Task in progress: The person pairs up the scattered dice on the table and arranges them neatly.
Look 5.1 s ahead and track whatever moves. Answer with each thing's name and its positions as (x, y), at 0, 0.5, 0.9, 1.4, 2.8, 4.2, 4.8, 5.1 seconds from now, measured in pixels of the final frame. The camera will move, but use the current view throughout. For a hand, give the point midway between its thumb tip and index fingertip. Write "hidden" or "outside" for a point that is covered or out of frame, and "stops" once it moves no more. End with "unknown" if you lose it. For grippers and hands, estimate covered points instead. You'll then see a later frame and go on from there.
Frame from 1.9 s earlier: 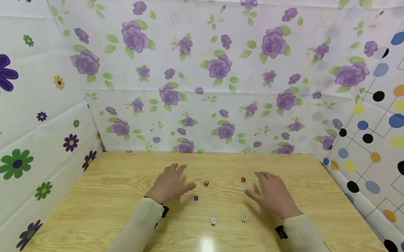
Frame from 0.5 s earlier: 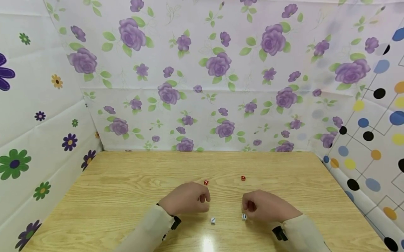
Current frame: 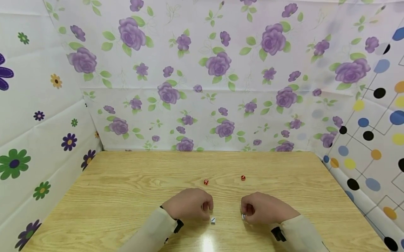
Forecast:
white die: (213, 220) (213, 220) (214, 220) (213, 220) (212, 223) (213, 226) (214, 226) (215, 230)
white die: (244, 217) (244, 217) (244, 217) (244, 218) (234, 224) (228, 226) (227, 227) (226, 228)
left hand: (208, 212) (209, 217) (209, 217) (208, 217) (208, 220) (210, 223) stops
right hand: (242, 213) (241, 214) (241, 214) (241, 214) (232, 221) (227, 223) stops

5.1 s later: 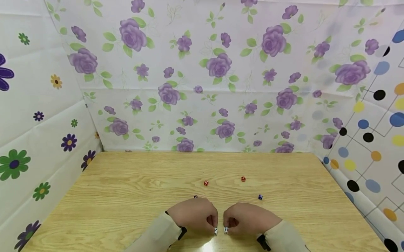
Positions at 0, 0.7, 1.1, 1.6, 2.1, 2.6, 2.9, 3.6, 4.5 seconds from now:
white die: (226, 230) (225, 231) (224, 233) stops
left hand: (211, 228) (211, 228) (213, 230) (212, 230) (212, 231) (212, 230) (211, 230) (212, 230) (207, 207)

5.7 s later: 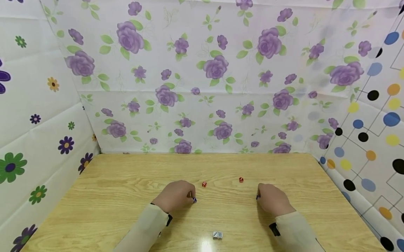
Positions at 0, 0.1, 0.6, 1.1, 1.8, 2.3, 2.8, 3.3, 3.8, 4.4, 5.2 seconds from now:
blue die: (194, 200) (195, 200) (195, 200) (196, 201) (199, 203) (198, 203) (199, 203) (201, 205) (201, 205) stops
blue die: (258, 197) (258, 198) (258, 199) (255, 199) (247, 203) (247, 202) (247, 203) (244, 204) (243, 205) (243, 205) (239, 207)
left hand: (192, 198) (192, 199) (193, 199) (194, 200) (197, 202) (196, 202) (196, 203) (198, 204) unknown
right hand: (256, 196) (256, 196) (255, 197) (254, 198) (244, 202) (245, 201) (244, 202) (241, 203) (241, 203) (240, 203) (235, 205)

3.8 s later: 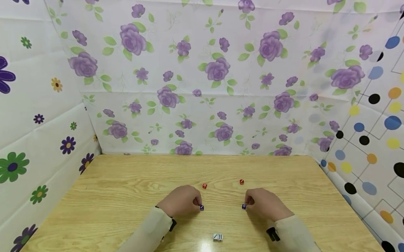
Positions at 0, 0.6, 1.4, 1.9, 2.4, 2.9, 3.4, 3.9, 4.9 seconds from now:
blue die: (244, 206) (243, 207) (240, 208) (236, 210) (236, 210) (234, 210) (234, 210) (231, 211) (231, 211)
right hand: (241, 205) (241, 205) (236, 207) (234, 208) (233, 208) (232, 210) (231, 209) (229, 211) (228, 211)

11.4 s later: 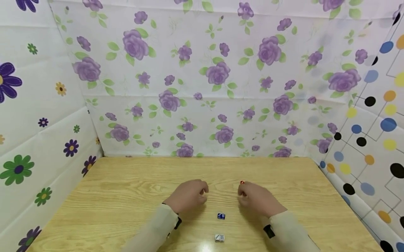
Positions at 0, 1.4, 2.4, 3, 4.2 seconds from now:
red die: (242, 182) (242, 187) (241, 189) (240, 191) (235, 195)
right hand: (236, 196) (238, 187) (238, 188) (237, 191) (232, 194)

